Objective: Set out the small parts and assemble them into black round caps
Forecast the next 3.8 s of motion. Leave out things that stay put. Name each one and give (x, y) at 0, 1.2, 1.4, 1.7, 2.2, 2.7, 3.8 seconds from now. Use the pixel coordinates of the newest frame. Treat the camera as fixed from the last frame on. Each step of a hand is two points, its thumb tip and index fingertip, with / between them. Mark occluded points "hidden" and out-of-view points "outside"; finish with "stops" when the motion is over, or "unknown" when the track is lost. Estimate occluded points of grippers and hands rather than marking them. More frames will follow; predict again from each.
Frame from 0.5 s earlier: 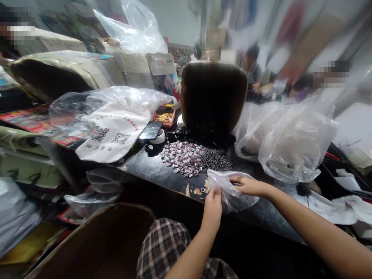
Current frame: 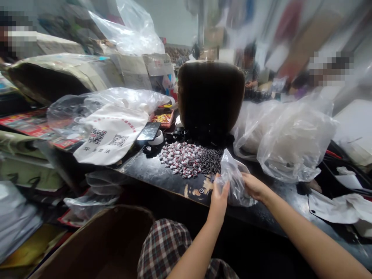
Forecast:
small clear plastic bag: (236, 181) (228, 189) (227, 187) (225, 188) (224, 190) (227, 187) (279, 203)
few dark grey pins: hidden (229, 168) (228, 166) (228, 157) hidden hidden hidden
left hand: (229, 181)/(223, 173) (215, 178)/(212, 173) (211, 176)/(212, 175) (209, 178)/(209, 176) (214, 187)/(214, 183) (212, 181)/(209, 178) unknown
right hand: (232, 176)/(228, 178) (225, 172)/(222, 168) (224, 168)/(221, 165) (219, 151)/(217, 147) (203, 146)/(204, 147) (235, 183)/(239, 162) (284, 206)/(278, 196)

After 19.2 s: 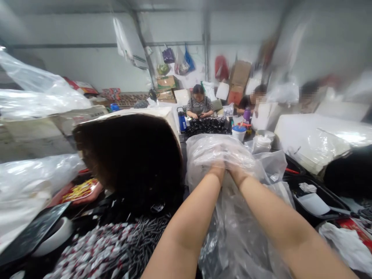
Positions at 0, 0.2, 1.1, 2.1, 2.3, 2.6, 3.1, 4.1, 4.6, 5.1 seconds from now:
large crumpled plastic bag of black parts: hidden (242, 212) (242, 212) (242, 212) (242, 212) (242, 212) (233, 207) (220, 146) (208, 151) (203, 142)
handful of small black parts: hidden (226, 165) (202, 229) (185, 246) (170, 257) (181, 248) (181, 248) (181, 248) hidden hidden

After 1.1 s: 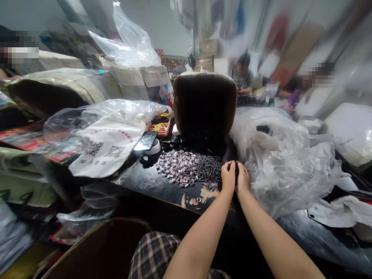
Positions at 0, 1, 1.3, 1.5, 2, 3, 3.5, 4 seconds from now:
large crumpled plastic bag of black parts: (280, 159) (280, 159) (280, 159) (280, 159) (274, 158) (268, 117) (252, 122) (250, 113)
handful of small black parts: (237, 172) (225, 177) (217, 178) (223, 176) (223, 176) (223, 176) hidden hidden
left hand: (232, 161)/(233, 161) (227, 177)/(229, 168) (217, 193)/(213, 177) (218, 180)/(214, 166) (274, 192)/(258, 176) (264, 118)/(264, 110) (253, 124)/(251, 121) (242, 135)/(244, 127)
right hand: (240, 163)/(236, 162) (243, 160)/(233, 158) (236, 165)/(231, 162) (315, 196)/(306, 181) (269, 185)/(270, 174) unknown

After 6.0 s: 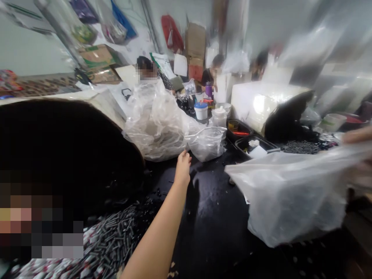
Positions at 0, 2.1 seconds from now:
left hand: (189, 151)/(190, 150) outside/(170, 265)

